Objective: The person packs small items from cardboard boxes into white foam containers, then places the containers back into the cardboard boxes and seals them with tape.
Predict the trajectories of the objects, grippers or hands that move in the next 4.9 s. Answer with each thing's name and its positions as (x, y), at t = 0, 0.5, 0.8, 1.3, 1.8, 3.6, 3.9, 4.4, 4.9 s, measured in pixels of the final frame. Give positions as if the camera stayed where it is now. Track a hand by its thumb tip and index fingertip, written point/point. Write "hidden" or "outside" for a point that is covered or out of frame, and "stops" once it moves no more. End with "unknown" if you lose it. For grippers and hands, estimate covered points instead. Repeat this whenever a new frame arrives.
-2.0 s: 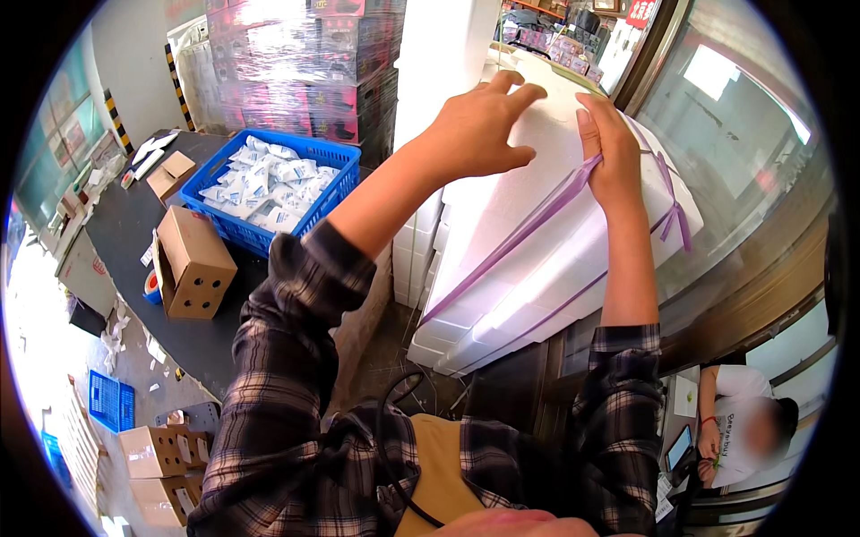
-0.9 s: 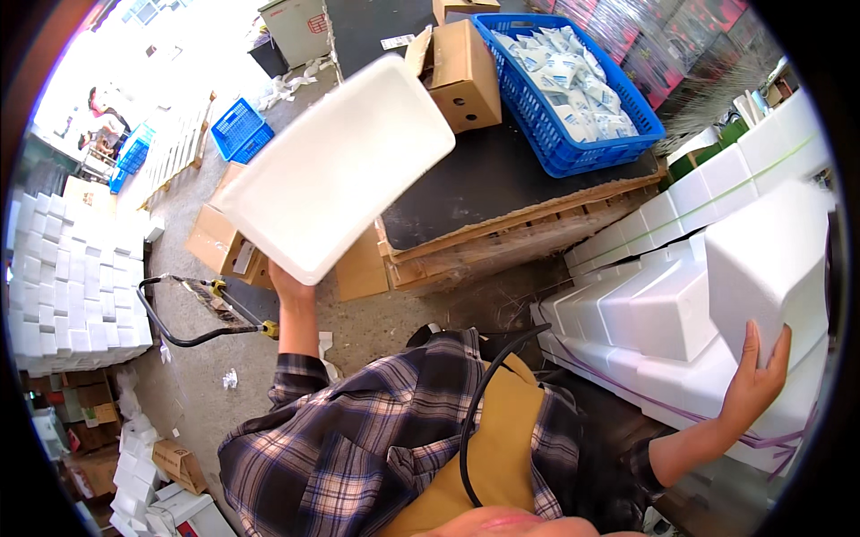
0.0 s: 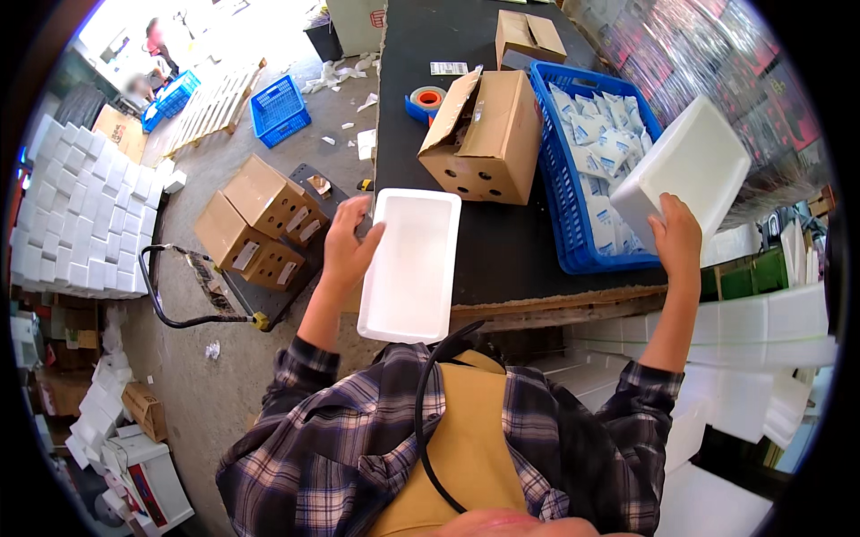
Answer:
white foam container: (410, 264) (424, 261) (424, 261) (424, 261) (424, 261) (424, 261) (424, 261) (410, 261) (458, 254)
white foam container: (681, 175) (642, 180) stops
cardboard box with round holes: (484, 137) (490, 127) (490, 131) (472, 134) (466, 140) (460, 149) (461, 139) stops
yogurt cup in cartoon sleeve: hidden hidden hidden (471, 120) (471, 120) (454, 120) (384, 187) (409, 244) (459, 257)
left hand: (383, 226)/(371, 197) (470, 113)/(470, 107) (498, 99)/(497, 97) (484, 187)/(485, 177) (467, 161)/(456, 158) (454, 130)/(448, 105) (379, 183)/(376, 164) (408, 226)/(405, 212) (475, 234)/(471, 227)
right hand: (654, 221)/(661, 208) (502, 188)/(524, 158) (472, 189)/(491, 149) (506, 122)/(497, 120) (479, 153)/(486, 156) (491, 158)/(518, 141) (490, 186)/(502, 150) (447, 284)/(444, 245) (504, 227)/(487, 207)

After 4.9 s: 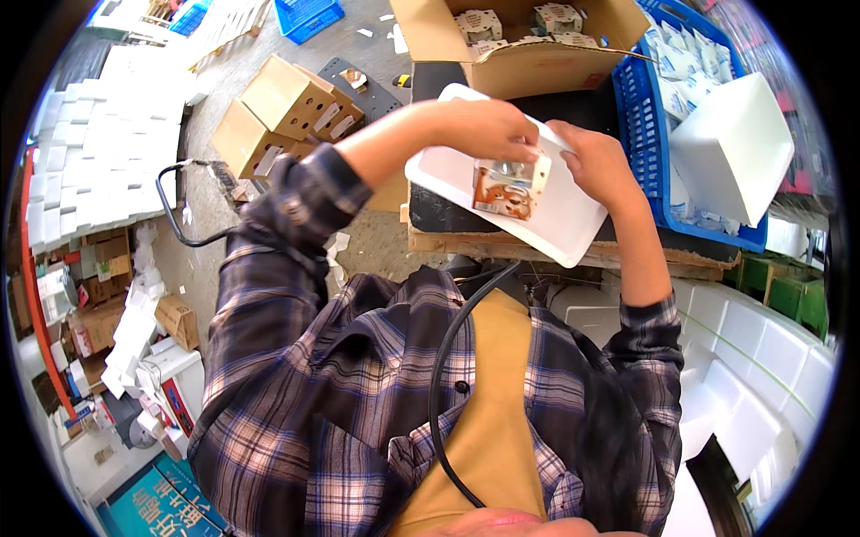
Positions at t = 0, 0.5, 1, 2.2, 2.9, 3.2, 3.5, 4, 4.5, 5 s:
white foam container: (508, 177) (505, 173) (519, 184) (524, 159) stops
cardboard box with round holes: (524, 43) (524, 43) (524, 43) (524, 43) (538, 23) (508, 19) outside outside outside outside
yogurt cup in cartoon sleeve: (509, 185) (532, 199) (508, 188) (538, 189) stops
yogurt cup in cartoon sleeve: (489, 47) (489, 47) (489, 47) (480, 30) (413, 45) (367, 144) (381, 156) (440, 111) (455, 97) (455, 97)
left hand: (533, 158)/(527, 147) (517, 218)/(542, 173) (485, 177)/(512, 151) (474, 36)/(476, 19) (359, 48)/(385, 10) (344, 148)/(350, 123) (361, 166)/(363, 142) (430, 118)/(438, 93) (477, 83)/(486, 61) (505, 16)/(509, 25)
right hand: (568, 152)/(551, 124) (567, 158)/(558, 130) (574, 191)/(574, 160) (538, 203)/(548, 186) (621, 110)/(633, 72) (581, 35)/(572, 29) outside outside outside outside

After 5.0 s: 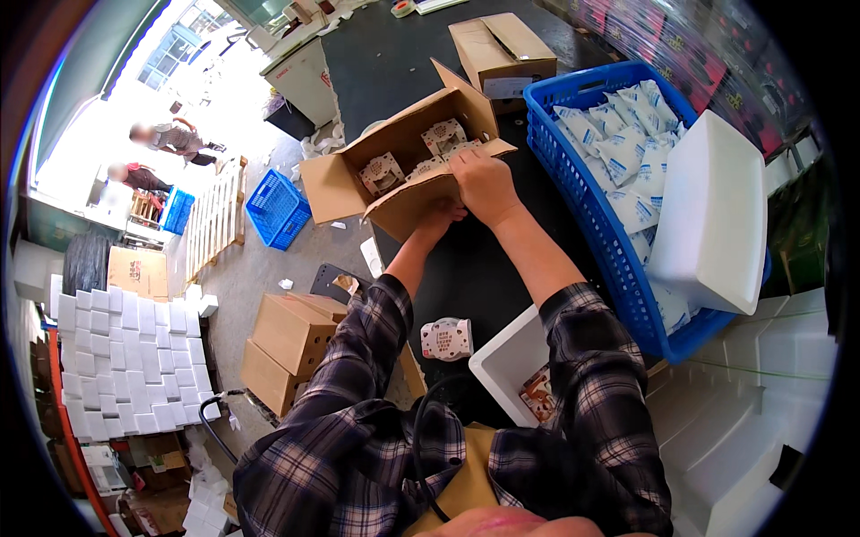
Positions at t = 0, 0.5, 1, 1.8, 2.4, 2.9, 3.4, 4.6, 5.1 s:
cardboard box with round holes: (410, 161) (406, 113) (423, 176) (455, 201) (411, 119) (391, 177) stops
yogurt cup in cartoon sleeve: (446, 338) (446, 338) (446, 338) (446, 338) (446, 338) (457, 336) (458, 339) (523, 354) (515, 354)
left hand: (458, 199)/(465, 204) (461, 166)/(455, 145) (391, 236)/(372, 201) (416, 229)/(410, 223) (393, 133)/(389, 126) (450, 357)/(462, 308) (455, 363)/(455, 296) (515, 345)/(531, 341) (504, 350)/(521, 342)
right hand: (461, 169)/(458, 165) (450, 126)/(441, 113) (491, 169)/(482, 167) (575, 271)/(572, 236) (649, 356)/(663, 324) (611, 382)/(626, 346) (546, 403)/(545, 389) (558, 384)/(557, 377) (552, 404)/(550, 394)

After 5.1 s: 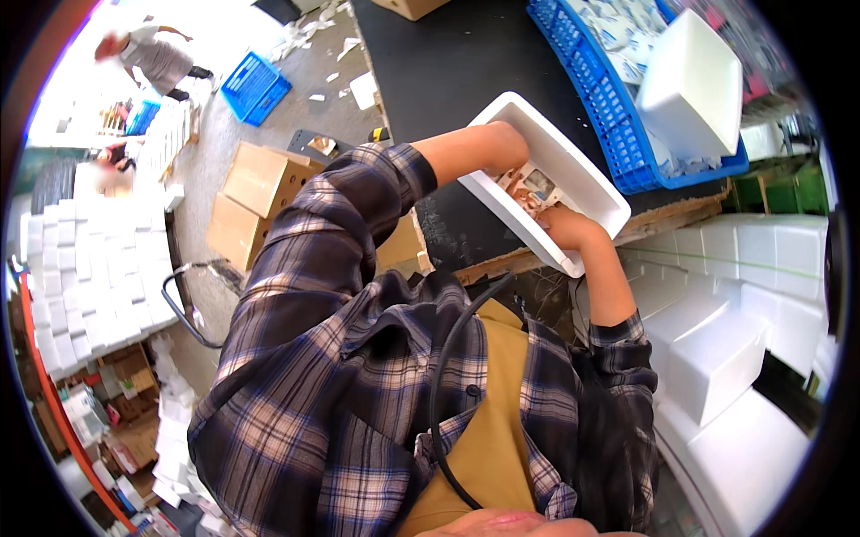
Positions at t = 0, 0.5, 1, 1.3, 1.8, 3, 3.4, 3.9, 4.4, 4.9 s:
cardboard box with round holes: (410, 8) (410, 8) (410, 8) (410, 8) outside stops
yogurt cup in cartoon sleeve: (508, 175) (509, 147) stops
yogurt cup in cartoon sleeve: hidden hidden hidden hidden hidden outside outside (602, 182) (592, 220) (579, 193)
left hand: (497, 166)/(514, 164) (368, 252)/(368, 251) (333, 208)/(342, 207) (369, 126)/(370, 117) outside outside outside (598, 161)/(600, 138) (568, 210)/(658, 210) (561, 206)/(604, 162)
right hand: (543, 236)/(539, 229) (562, 219)/(571, 224) (588, 204)/(591, 208) (602, 256)/(617, 234) (546, 250)/(576, 238) (545, 281)/(571, 290) (536, 246)/(565, 253) (608, 215)/(639, 197) (623, 201)/(615, 175) (596, 219)/(616, 202)

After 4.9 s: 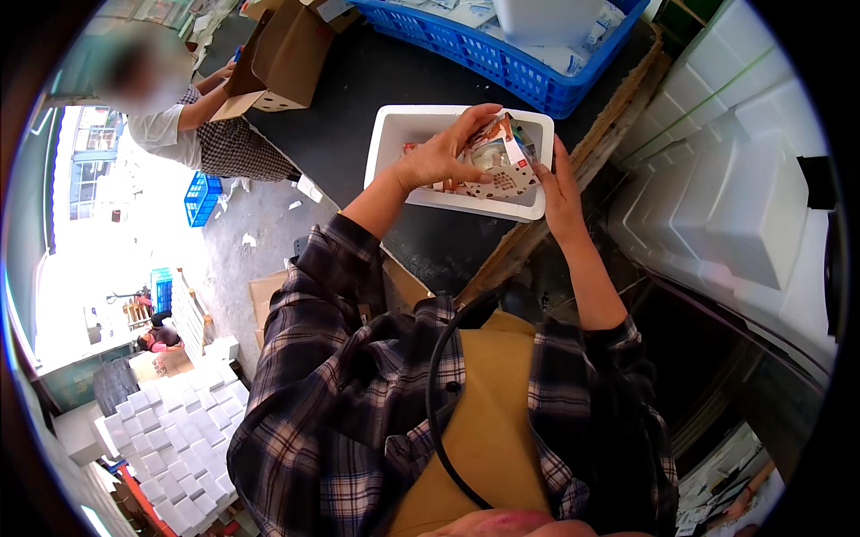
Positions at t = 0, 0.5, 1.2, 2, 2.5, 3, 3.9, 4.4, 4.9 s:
cardboard box with round holes: (279, 58) (279, 58) (279, 58) (279, 58) (286, 74) (277, 126) (286, 151) stops
yogurt cup in cartoon sleeve: (500, 157) (509, 168) (516, 184) (508, 176) (498, 179) stops
yogurt cup in cartoon sleeve: (282, 44) (282, 44) (282, 44) (282, 44) (282, 44) (282, 44) (279, 81) (416, 144) (412, 150)
left hand: (490, 182)/(501, 111) (495, 200)/(517, 130) (491, 199)/(529, 170) (515, 179)/(518, 149) (298, 79)/(283, 74) (284, 179)/(290, 168) (275, 108)/(257, 72) (415, 172)/(428, 124) (412, 143)/(415, 124)
right hand: (538, 164)/(548, 134) (550, 168)/(551, 137) (548, 169)/(551, 140) (520, 195)/(557, 146) (497, 221)/(504, 204) (496, 222)/(505, 210) (488, 212)/(491, 193) (510, 169)/(511, 145) (438, 167)/(447, 123)

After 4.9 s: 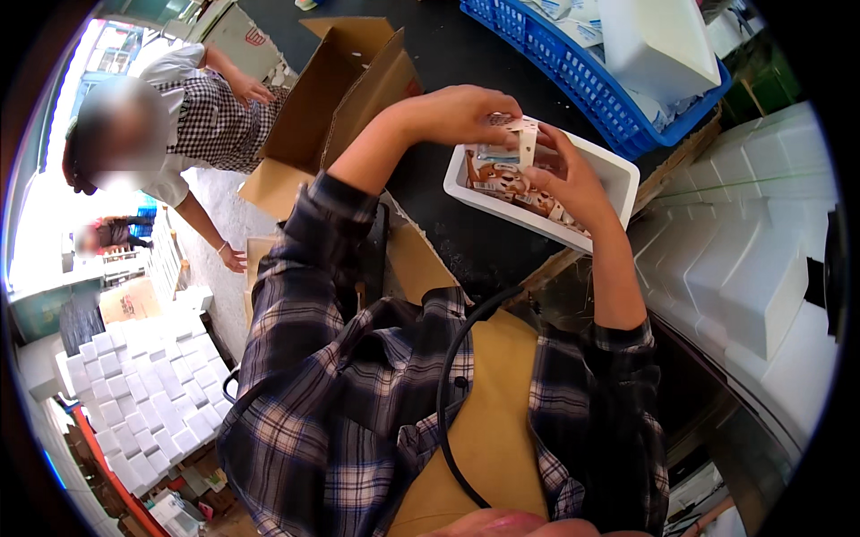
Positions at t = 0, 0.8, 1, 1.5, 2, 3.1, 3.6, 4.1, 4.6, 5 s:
yogurt cup in cartoon sleeve: (504, 150) (487, 160) stops
yogurt cup in cartoon sleeve: hidden (375, 126) (370, 123) (491, 104) (549, 189) (548, 191) (530, 182) (528, 164) stops
yogurt cup in cartoon sleeve: hidden (386, 86) (386, 86) hidden hidden (382, 68) (590, 164) (587, 202) (571, 201) (581, 206)
left hand: (505, 143)/(510, 124) (385, 116)/(382, 92) (374, 114)/(371, 104) (466, 146)/(486, 72) (532, 200)/(562, 166) (379, 70)/(370, 55) (587, 186)/(619, 149) (585, 232)/(623, 171) (570, 222)/(616, 181) (589, 224)/(606, 190)
right hand: (522, 176)/(535, 133) (528, 174)/(550, 145) (543, 186)/(561, 151) (622, 183)/(609, 166) (550, 200)/(557, 166) (571, 221)/(584, 189) (478, 247)/(495, 196) (481, 243)/(489, 199) (485, 242)/(483, 211) (499, 240)/(497, 212)

